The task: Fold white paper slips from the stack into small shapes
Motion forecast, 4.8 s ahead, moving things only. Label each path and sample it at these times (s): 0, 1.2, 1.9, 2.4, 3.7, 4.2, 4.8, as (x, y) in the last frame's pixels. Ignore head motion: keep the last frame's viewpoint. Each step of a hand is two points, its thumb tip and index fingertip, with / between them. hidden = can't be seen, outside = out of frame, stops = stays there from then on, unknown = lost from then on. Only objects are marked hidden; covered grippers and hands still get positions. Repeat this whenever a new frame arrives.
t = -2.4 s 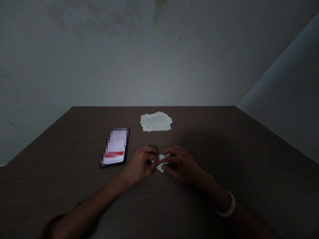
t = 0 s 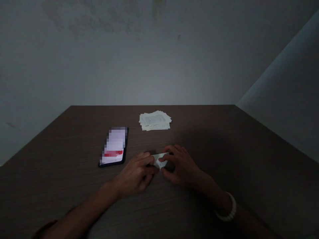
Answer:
left hand: (152, 172)/(160, 175) (146, 163)/(148, 167) (146, 165)/(150, 168) (145, 165)/(150, 166) (145, 164)/(148, 166) (153, 164)/(148, 166) (154, 163)/(157, 158)
right hand: (163, 170)/(160, 161) (164, 170)/(161, 162) (165, 173)/(156, 171) (164, 173)/(152, 167) (167, 174)/(161, 176) (164, 164)/(160, 154) (163, 166)/(162, 156)

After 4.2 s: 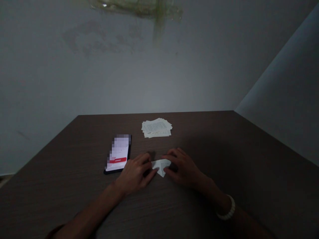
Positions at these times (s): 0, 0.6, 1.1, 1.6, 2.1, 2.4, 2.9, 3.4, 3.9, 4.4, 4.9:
left hand: (155, 170)/(151, 172) (157, 169)/(159, 164) (156, 170)/(155, 166) (156, 167)/(156, 166) (156, 167)/(160, 164) (156, 167)/(160, 163) (156, 167)/(159, 163) (156, 167)/(159, 161) (156, 167)/(156, 166) (156, 167)/(157, 169) (155, 167)/(159, 170)
right hand: (166, 170)/(162, 160) (165, 172)/(164, 162) (166, 167)/(167, 165) (166, 167)/(166, 164) (166, 166)/(164, 163) (166, 166)/(164, 163) (167, 166)/(166, 163) (166, 166)/(166, 165) (167, 165)/(167, 166) (165, 170)/(163, 164) (167, 167)/(167, 169)

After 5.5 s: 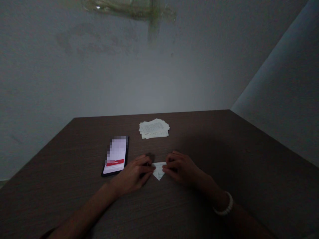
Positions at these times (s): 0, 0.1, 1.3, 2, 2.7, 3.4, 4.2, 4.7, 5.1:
left hand: (152, 173)/(157, 173) (153, 175)/(158, 173) (150, 173)/(153, 176) (148, 173)/(152, 174) (152, 171)/(151, 175) (152, 170)/(152, 174) (148, 174)/(151, 175) (148, 171)/(150, 171) (152, 169)/(149, 172)
right hand: (165, 171)/(165, 172) (165, 170)/(165, 171) (167, 171)/(157, 171) (172, 165)/(166, 166) (172, 166)/(168, 165) (169, 172)/(162, 170) (165, 170)/(167, 170) (164, 169)/(167, 170) (165, 170)/(165, 162)

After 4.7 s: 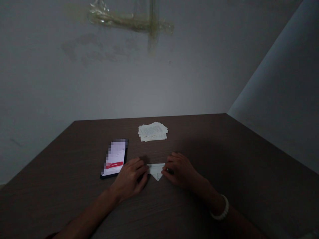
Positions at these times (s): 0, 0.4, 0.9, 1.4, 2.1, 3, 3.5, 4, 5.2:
left hand: (146, 173)/(148, 173) (151, 171)/(148, 174) (149, 167)/(151, 169) (150, 173)/(152, 173) (150, 175)/(151, 174) (151, 171)/(152, 173) (153, 168)/(154, 168) (152, 167)/(154, 168) (149, 176)/(157, 175)
right hand: (163, 172)/(165, 172) (163, 172)/(163, 164) (164, 167)/(163, 168) (165, 171)/(161, 173) (162, 171)/(161, 173) (162, 170)/(161, 171) stops

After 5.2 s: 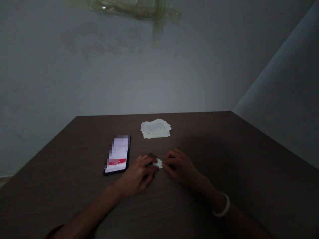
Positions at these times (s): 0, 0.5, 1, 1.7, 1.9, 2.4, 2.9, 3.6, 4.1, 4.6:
left hand: (152, 173)/(161, 173) (153, 174)/(161, 172) (153, 176)/(161, 175) (151, 175)/(160, 173) (152, 170)/(159, 164) (152, 166)/(153, 170) (151, 168)/(155, 172) (151, 173)/(159, 169) (151, 176)/(158, 172) (151, 173)/(158, 164)

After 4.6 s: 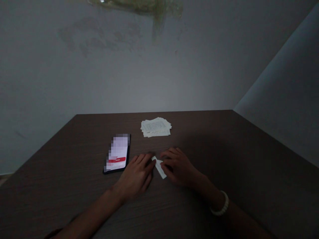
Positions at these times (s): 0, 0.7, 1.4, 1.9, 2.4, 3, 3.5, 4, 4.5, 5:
left hand: (151, 172)/(158, 163) (155, 169)/(157, 159) (156, 170)/(154, 160) (154, 168)/(153, 161) (152, 162)/(153, 162) (153, 167)/(152, 161) (155, 171)/(153, 160) (156, 171)/(152, 160) (158, 177)/(153, 161) (157, 182)/(153, 161)
right hand: (163, 166)/(163, 168) (162, 170)/(159, 168) (161, 169)/(161, 169) (159, 170)/(160, 169) (158, 173)/(159, 168) (158, 173)/(158, 168) (161, 178)/(159, 168) (162, 170)/(159, 168) stops

